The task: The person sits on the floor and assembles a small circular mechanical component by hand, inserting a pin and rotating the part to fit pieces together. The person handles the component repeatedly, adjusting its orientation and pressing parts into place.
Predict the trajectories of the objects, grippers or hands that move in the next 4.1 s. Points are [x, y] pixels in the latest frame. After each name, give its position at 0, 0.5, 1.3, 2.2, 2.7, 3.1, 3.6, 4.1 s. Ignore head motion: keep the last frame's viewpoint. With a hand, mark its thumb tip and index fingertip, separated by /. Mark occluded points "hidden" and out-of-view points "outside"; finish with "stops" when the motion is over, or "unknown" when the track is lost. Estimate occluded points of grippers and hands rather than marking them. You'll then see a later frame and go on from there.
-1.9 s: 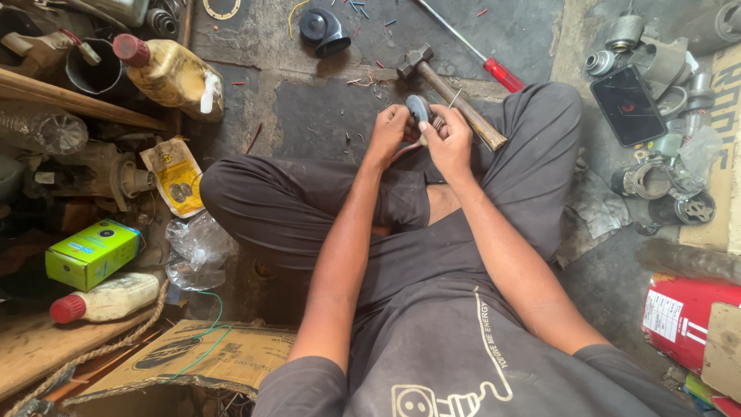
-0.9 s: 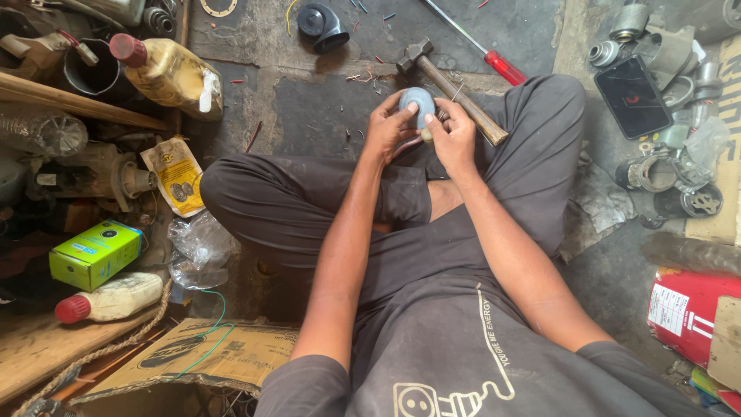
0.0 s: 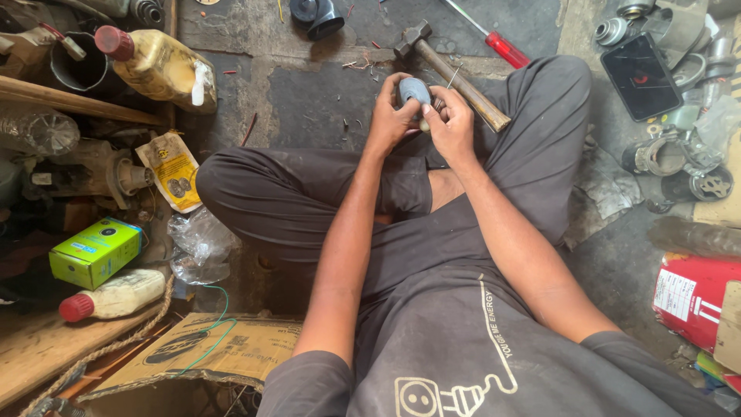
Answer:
left hand: [417, 99]/[411, 74] [419, 100]/[408, 70] [422, 96]/[414, 69] [414, 101]/[406, 72] [411, 86]/[403, 65] [418, 106]/[417, 95] [414, 103]/[414, 100] [419, 114]/[416, 109]

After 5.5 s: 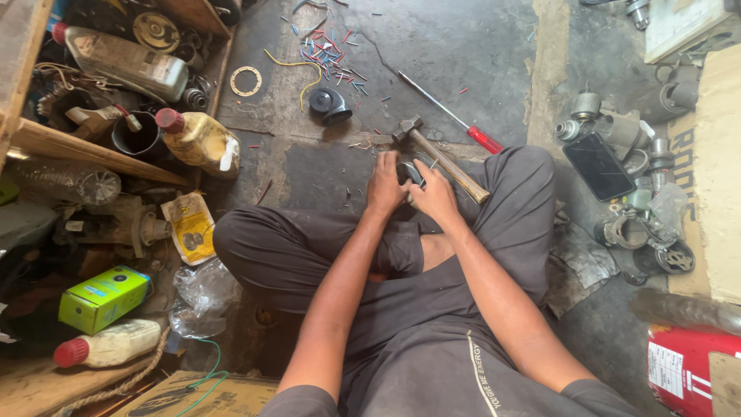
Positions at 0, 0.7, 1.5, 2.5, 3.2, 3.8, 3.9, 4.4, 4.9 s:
left hand: [410, 180]/[397, 156] [408, 174]/[412, 163] [402, 165]/[407, 160] [399, 166]/[406, 161] [413, 168]/[415, 151] [405, 168]/[414, 156] [403, 165]/[411, 155] [403, 170]/[409, 155] [410, 169]/[411, 148]
right hand: [416, 185]/[418, 160] [429, 180]/[419, 155] [416, 175]/[415, 167] [412, 178]/[410, 171] [421, 172]/[418, 164] [420, 171]/[418, 165] [419, 171]/[418, 165] [418, 172]/[417, 165] [424, 170]/[420, 163]

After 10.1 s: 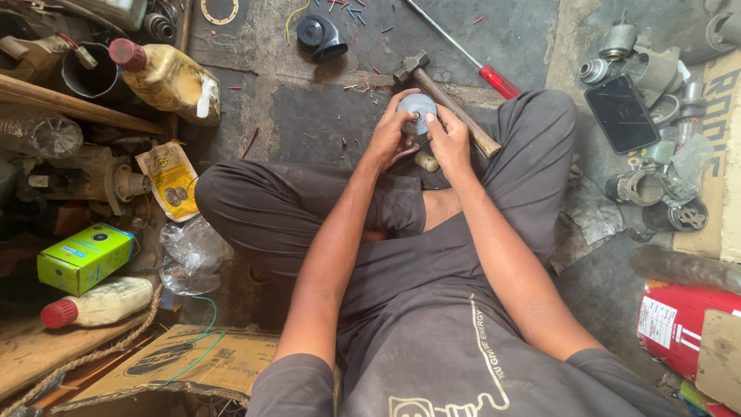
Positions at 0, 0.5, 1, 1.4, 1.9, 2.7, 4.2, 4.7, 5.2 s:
left hand: [410, 117]/[418, 92] [411, 120]/[414, 88] [409, 119]/[413, 88] [422, 123]/[414, 91] [415, 118]/[409, 92] [425, 116]/[416, 86] [426, 116]/[419, 88] [421, 125]/[421, 86] [426, 127]/[419, 86]

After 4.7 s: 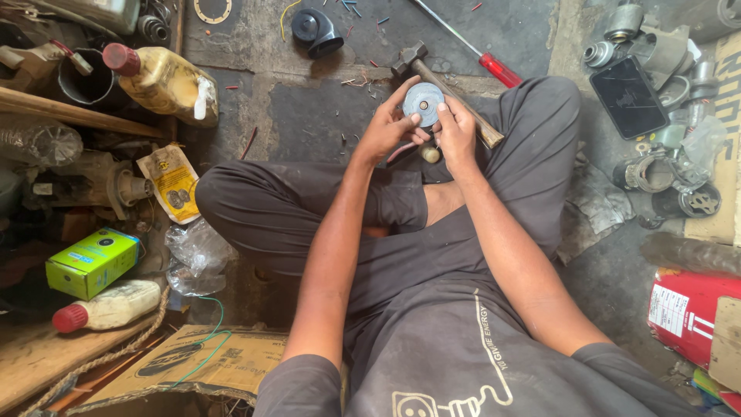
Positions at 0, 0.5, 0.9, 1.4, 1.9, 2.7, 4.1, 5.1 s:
left hand: [420, 119]/[418, 79] [424, 120]/[416, 80] [416, 117]/[413, 80] [413, 114]/[414, 79] [410, 117]/[418, 80] [419, 123]/[415, 98] [419, 121]/[419, 95] [415, 113]/[415, 88]

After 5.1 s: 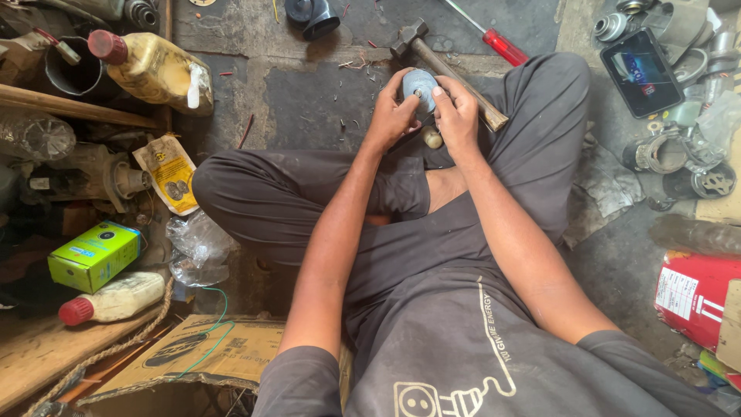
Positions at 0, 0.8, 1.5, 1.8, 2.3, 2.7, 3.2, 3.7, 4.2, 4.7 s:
left hand: [415, 99]/[415, 72] [428, 101]/[424, 74] [415, 98]/[422, 71] [415, 98]/[421, 74] [410, 98]/[418, 71] [412, 89]/[411, 60] [395, 86]/[408, 64] [398, 91]/[407, 67] [400, 86]/[408, 65] [403, 85]/[408, 61]
right hand: [435, 89]/[430, 83] [443, 87]/[435, 82] [441, 88]/[433, 83] [438, 89]/[432, 84] [444, 84]/[435, 78] [438, 88]/[432, 81] [413, 108]/[416, 106] [413, 109]/[415, 107] [420, 98]/[421, 98] [416, 105]/[419, 102]

